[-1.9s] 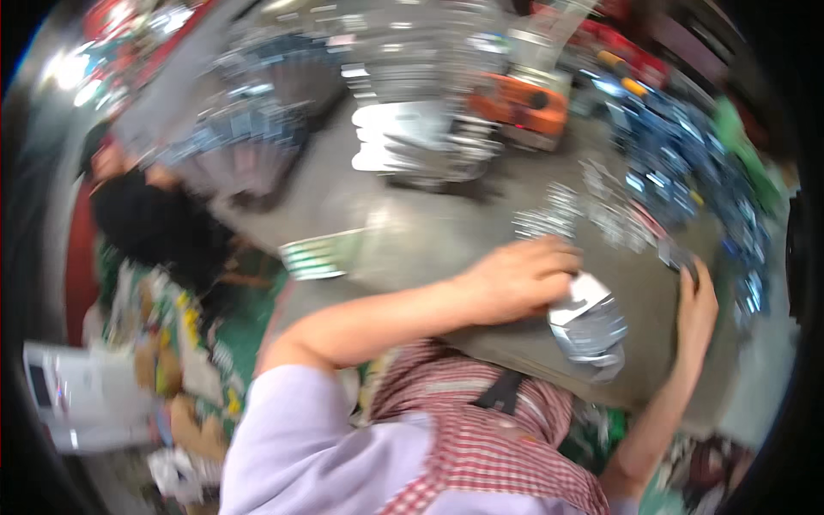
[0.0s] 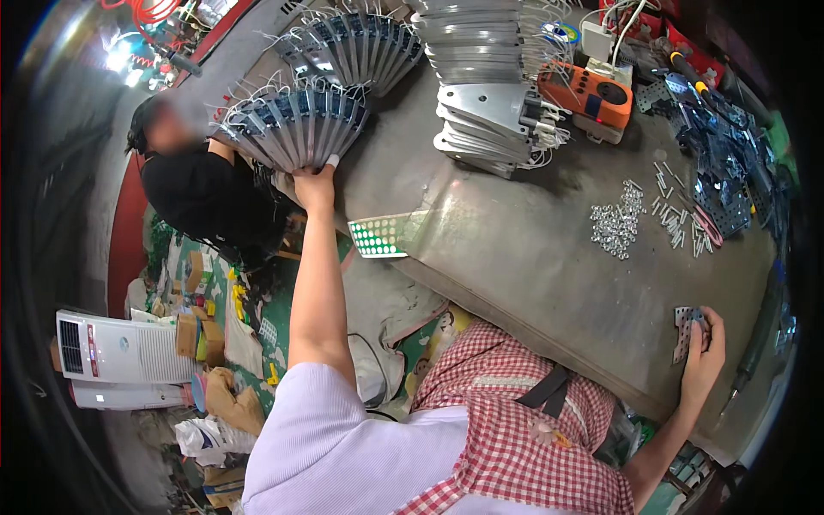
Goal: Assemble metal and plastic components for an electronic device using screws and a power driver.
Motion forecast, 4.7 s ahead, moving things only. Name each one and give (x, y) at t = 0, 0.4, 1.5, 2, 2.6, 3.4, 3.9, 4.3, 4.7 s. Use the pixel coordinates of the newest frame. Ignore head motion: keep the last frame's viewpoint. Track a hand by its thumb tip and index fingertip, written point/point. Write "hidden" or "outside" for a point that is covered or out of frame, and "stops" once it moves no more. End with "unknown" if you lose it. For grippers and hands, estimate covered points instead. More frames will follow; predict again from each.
tapered metal plate with white wires: (484, 106) (484, 106) (490, 111) (556, 329) (553, 291) (562, 303) (561, 276) (572, 300) (591, 318)
perforated blue metal plate: (689, 331) (688, 333) (673, 360) (615, 287) (607, 246) (612, 264) (609, 226) (620, 245) (656, 250)
small silver screw: hidden hidden hidden hidden hidden hidden (676, 233) (626, 264) (637, 270)
left hand: (334, 159)/(302, 157) (333, 158)/(302, 158) (520, 173)/(530, 122) (596, 289)/(610, 308) (597, 261)/(609, 263) (605, 277)/(611, 281) (596, 241)/(609, 243) (608, 273)/(622, 250) (634, 303)/(647, 271)
right hand: (700, 327)/(704, 312) (699, 328)/(702, 314) (687, 352)/(691, 348) (661, 294)/(666, 282) (649, 292)/(651, 279) (626, 303)/(645, 293) (677, 248)/(684, 238) (640, 277)/(642, 266) (642, 289)/(653, 266)

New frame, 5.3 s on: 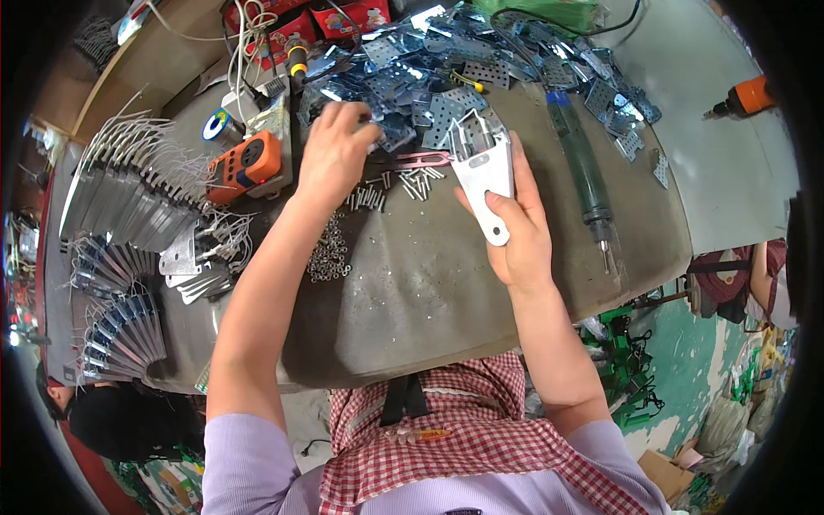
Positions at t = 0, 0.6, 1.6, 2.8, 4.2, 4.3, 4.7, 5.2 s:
tapered metal plate with white wires: (487, 180) (468, 254) (426, 292) (397, 325) stops
perforated blue metal plate: hidden (414, 255) (399, 255) (384, 282) stops
green electric screwdriver: (579, 164) (579, 164) (579, 164) (533, 266) stops
left hand: (362, 144)/(376, 132) (379, 253)/(372, 240) (401, 287)/(390, 278) (379, 311)/(378, 312) (315, 297)/(312, 280) (311, 299)/(313, 282) (356, 314)/(341, 301) (376, 319)/(366, 308)
right hand: (495, 200)/(510, 139) (471, 280)/(474, 212) (427, 330)/(429, 270) (583, 240)/(559, 216) (583, 243)/(558, 219) (580, 243)/(556, 219) (577, 240)/(556, 219) (578, 247)/(558, 227)

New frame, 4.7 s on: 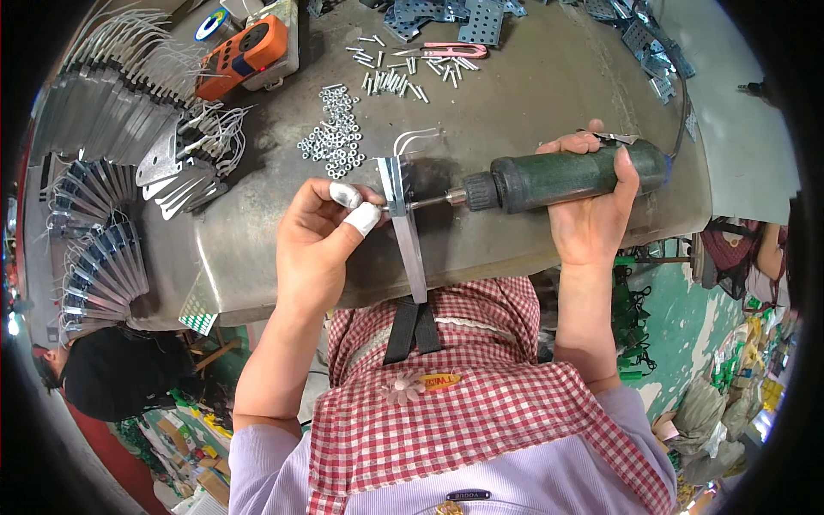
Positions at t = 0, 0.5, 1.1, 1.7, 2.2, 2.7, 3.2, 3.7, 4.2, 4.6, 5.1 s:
tapered metal plate with white wires: (406, 232) (411, 234) (417, 233) (416, 229) (406, 233) (405, 234) (410, 204) stops
perforated blue metal plate: (390, 184) (398, 184) (403, 187) (400, 185) (389, 186) (383, 184) (413, 247) (408, 241) (408, 241) (408, 241) (413, 252)
left hand: (367, 216)/(348, 200) (391, 222)/(379, 209) (404, 229)/(402, 197) (390, 228)/(385, 199) (397, 230)/(387, 202) (395, 231)/(389, 209) (400, 263)/(415, 223) (354, 216)/(348, 203) (386, 238)/(367, 221) (388, 237)/(369, 221) (407, 228)/(390, 227)
right hand: (625, 154)/(600, 130) (624, 162)/(601, 138) (627, 163)/(602, 132) (628, 164)/(606, 133) (619, 156)/(597, 123) (605, 152)/(587, 124) (636, 181)/(610, 144) (624, 179)/(601, 145) (639, 180)/(613, 142) (640, 177)/(615, 142) (630, 172)/(606, 140)

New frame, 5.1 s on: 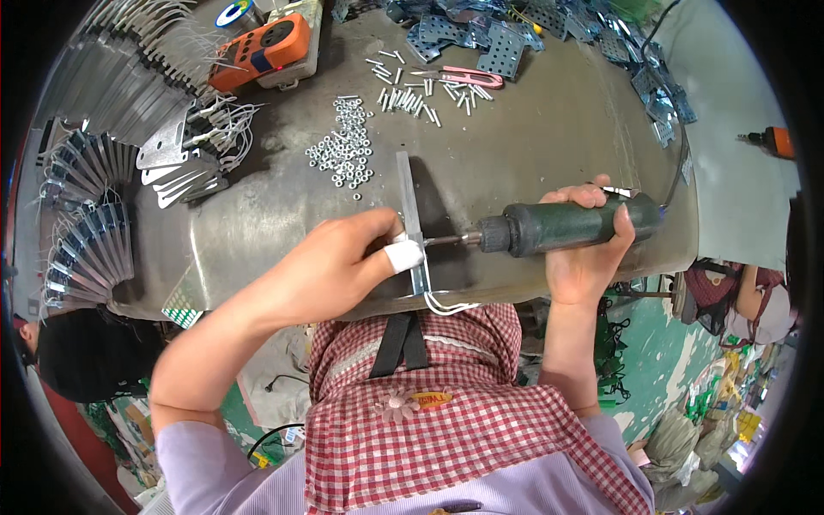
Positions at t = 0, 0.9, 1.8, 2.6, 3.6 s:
tapered metal plate with white wires: (412, 221) (441, 222) (70, 311) hidden hidden
tapered metal plate with white wires: (163, 145) (163, 145) (163, 145) (258, 225) (343, 243)
perforated blue metal plate: (416, 273) (445, 266) hidden hidden hidden
perforated blue metal plate: hidden hidden (538, 35) (465, 219) (338, 191)
green electric screwdriver: (569, 223) (587, 189) hidden (615, 108) (615, 108)
left hand: (410, 248)/(391, 245) (448, 224)/(434, 186) (84, 286)/(77, 313) (267, 209)/(267, 170) (340, 213)/(347, 189)
right hand: (627, 213)/(607, 181) (642, 165)/(616, 136) (574, 68)/(565, 53) (488, 208)/(485, 196) (395, 195)/(393, 180)

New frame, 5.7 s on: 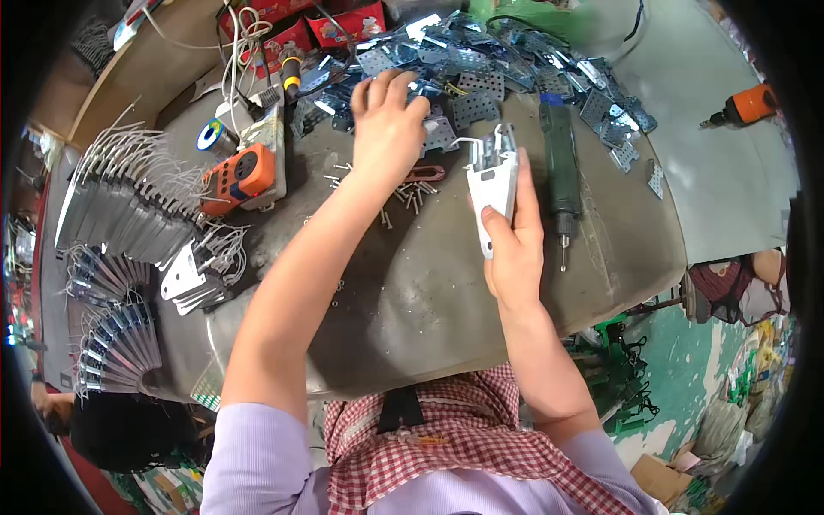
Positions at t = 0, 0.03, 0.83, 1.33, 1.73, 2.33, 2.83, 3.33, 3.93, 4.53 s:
tapered metal plate with white wires: (492, 193) (489, 196) (408, 311) (403, 324) (399, 357) stops
perforated blue metal plate: (435, 133) (438, 130) (374, 274) (374, 299) (384, 325) (380, 322) stops
green electric screwdriver: (560, 161) (560, 161) (560, 161) (560, 161) (593, 203) (532, 294) (531, 304) stops
left hand: (427, 118)/(425, 102) (424, 118)/(421, 105) (349, 277)/(341, 247) (384, 334)/(381, 332) (380, 353)/(379, 353) (379, 348)/(376, 350) (378, 350)/(374, 350) (377, 351)/(374, 348) (318, 297)/(314, 279) (365, 351)/(348, 339)
right hand: (488, 212)/(518, 154) (486, 214)/(514, 156) (422, 341)/(396, 257) (525, 196)/(532, 160) (587, 217)/(580, 176) (584, 265)/(555, 237) (585, 283)/(563, 253) (584, 285)/(562, 253) (580, 283)/(555, 248) (579, 285)/(558, 256)

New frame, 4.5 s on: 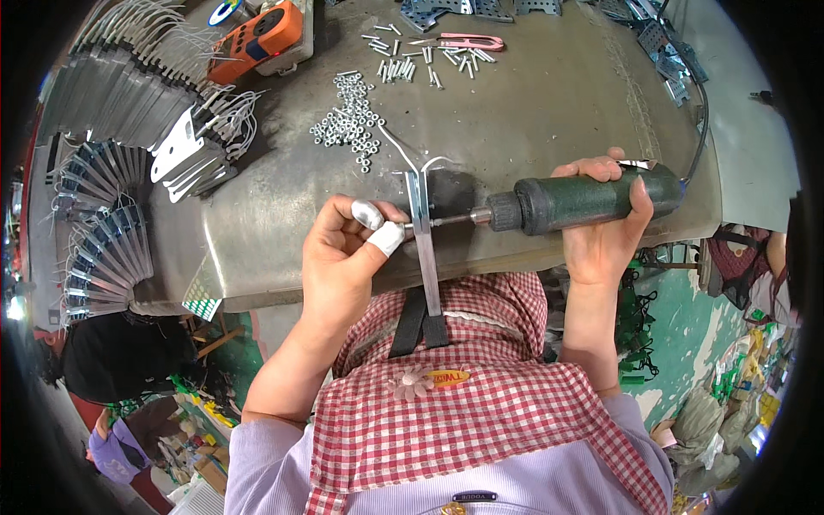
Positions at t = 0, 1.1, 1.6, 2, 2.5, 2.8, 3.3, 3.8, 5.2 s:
tapered metal plate with white wires: (424, 245) (431, 243) (421, 250) (419, 249) (430, 207) (430, 194) (430, 194) (430, 194) (430, 201)
perforated blue metal plate: (413, 198) (421, 199) (406, 204) (405, 201) (431, 244) (432, 234) stops
green electric screwdriver: (585, 200) (573, 189) (577, 177) (581, 185) (587, 191) (580, 191) (578, 185) (573, 190) hidden
left hand: (393, 235)/(372, 219) (424, 254)/(412, 215) (405, 250)/(400, 211) (402, 249)/(397, 215) (404, 260)/(427, 216) (352, 190)/(348, 158) (404, 223)/(385, 206) (395, 227)/(373, 211) (401, 192)/(420, 168)
right hand: (644, 188)/(620, 153) (647, 193)/(629, 151) (624, 182)/(606, 140) (624, 173)/(606, 138) (655, 193)/(630, 150) (645, 191)/(624, 152) (641, 189)/(620, 155) (639, 189)/(619, 159) (592, 29)/(613, 10)

